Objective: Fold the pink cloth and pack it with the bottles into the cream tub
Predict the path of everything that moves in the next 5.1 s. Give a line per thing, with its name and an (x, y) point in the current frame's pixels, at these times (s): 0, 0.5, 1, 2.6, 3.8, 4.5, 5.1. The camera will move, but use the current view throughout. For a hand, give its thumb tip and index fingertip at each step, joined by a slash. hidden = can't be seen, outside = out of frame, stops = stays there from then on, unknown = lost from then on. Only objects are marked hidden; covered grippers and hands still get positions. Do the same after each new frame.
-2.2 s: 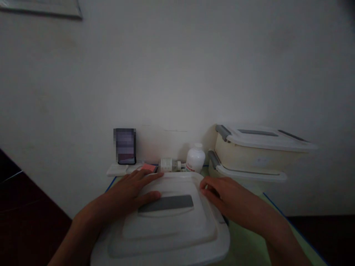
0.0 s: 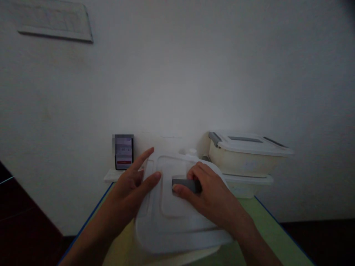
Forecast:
white lid with grey handle: (183, 199) (241, 210) (266, 239) outside stops
cream tub with grey latches: (130, 250) (130, 250) (160, 228) (224, 221) (260, 230) stops
pink cloth with grey trim: (146, 176) (146, 176) (146, 176) (146, 176) (146, 176) (144, 191) (154, 210)
left hand: (164, 170)/(153, 150) (151, 187)/(155, 177) (148, 187)/(152, 188) unknown
right hand: (176, 187)/(190, 185) (221, 178)/(230, 195) (247, 218)/(258, 224) (265, 196)/(249, 185) (254, 204)/(247, 199) (154, 239)/(151, 239) (165, 217)/(162, 217)

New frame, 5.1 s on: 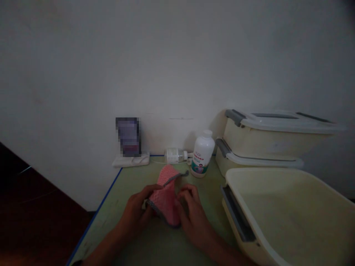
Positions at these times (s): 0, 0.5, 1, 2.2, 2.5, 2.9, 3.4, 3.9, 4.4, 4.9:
pink cloth with grey trim: (166, 197) (169, 197) (161, 204) (158, 236) (155, 233) (150, 228) (154, 228) (152, 216) (160, 244) (149, 237)
left hand: (151, 203)/(160, 191) (160, 196)/(158, 183) (141, 177)/(138, 173) (137, 192)/(140, 192) (139, 175)/(141, 176) (125, 166)/(138, 172) (140, 195)/(140, 189) (136, 184)/(136, 174) (152, 221)/(155, 200) (139, 191)/(146, 182)
right hand: (177, 202)/(174, 202) (169, 220)/(169, 197) (170, 218)/(165, 218) (184, 204)/(179, 205) (199, 188)/(186, 194) (182, 198)/(184, 198) (190, 191)/(194, 181) unknown

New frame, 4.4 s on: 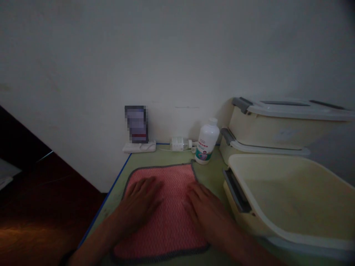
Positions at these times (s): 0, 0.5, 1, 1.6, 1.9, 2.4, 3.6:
pink cloth with grey trim: (168, 210) (159, 207) (160, 213) (158, 205) (159, 205) (164, 209) (164, 193)
left hand: (159, 198)/(162, 181) (148, 173)/(153, 167) (143, 176)/(151, 172) (139, 173)/(140, 169) (135, 178)/(134, 178) (144, 215)/(141, 215) (156, 176)/(154, 172)
right hand: (186, 202)/(182, 189) (180, 173)/(175, 162) (180, 174)/(177, 171) (186, 184)/(177, 182) (190, 194)/(185, 197) (201, 225)/(196, 214) (170, 184)/(174, 170)

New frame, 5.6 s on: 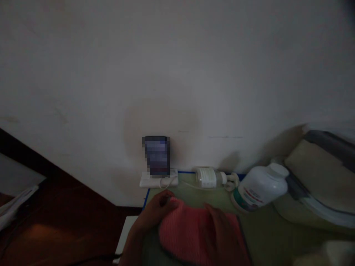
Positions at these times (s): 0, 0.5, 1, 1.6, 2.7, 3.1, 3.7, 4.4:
pink cloth with grey trim: (194, 233) (198, 236) (199, 232) outside outside outside outside (207, 261)
left hand: (179, 204)/(175, 205) (171, 228)/(169, 220) (178, 231)/(180, 223) (176, 233)/(169, 222) (170, 231)/(177, 216) (192, 253)/(198, 233) (176, 239)/(166, 224) outside/(172, 257)
right hand: (206, 225)/(201, 209) (205, 246)/(205, 218) (204, 244)/(204, 215) (219, 259)/(218, 245) outside/(216, 237) outside (206, 243)/(205, 240) outside/(228, 258)

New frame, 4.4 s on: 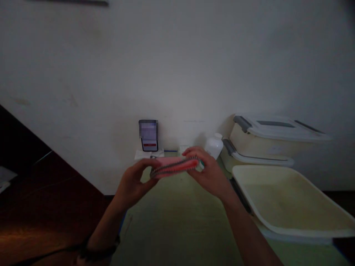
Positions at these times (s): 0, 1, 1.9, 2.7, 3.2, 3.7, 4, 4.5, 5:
pink cloth with grey trim: (175, 166) (183, 201) (189, 203) (187, 193) (185, 198) (186, 189) (183, 188) (183, 191) (184, 191)
left hand: (159, 177)/(159, 166) (171, 188)/(177, 181) (179, 197)/(180, 183) (171, 219)/(186, 205) (170, 213)/(179, 204) (177, 209)/(179, 200) (172, 193)/(171, 189) (169, 194)/(171, 183) (180, 193)/(182, 178)
right hand: (187, 167)/(184, 162) (191, 215)/(186, 204) (197, 213)/(192, 200) (198, 215)/(198, 217) (198, 233)/(187, 212) (198, 186)/(198, 195) (193, 187)/(194, 176) (195, 191)/(192, 187) (187, 197)/(190, 179)

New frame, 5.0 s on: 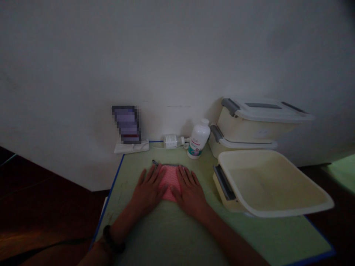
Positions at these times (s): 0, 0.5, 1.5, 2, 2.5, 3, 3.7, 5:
pink cloth with grey trim: (170, 183) (165, 185) (168, 196) (165, 194) (166, 189) (167, 189) (168, 183) (168, 185)
left hand: (166, 185)/(167, 170) (158, 182)/(155, 175) (158, 184)/(154, 188) (159, 201)/(160, 188) (162, 198)/(160, 197) (164, 179)/(163, 177) (154, 206)/(161, 193) (157, 184)/(158, 178)
right hand: (173, 188)/(176, 170) (180, 185)/(172, 175) (174, 189)/(174, 177) (179, 184)/(176, 183) (183, 175)/(180, 176) (182, 177)/(178, 172) (182, 193)/(175, 187) (177, 180)/(178, 174)

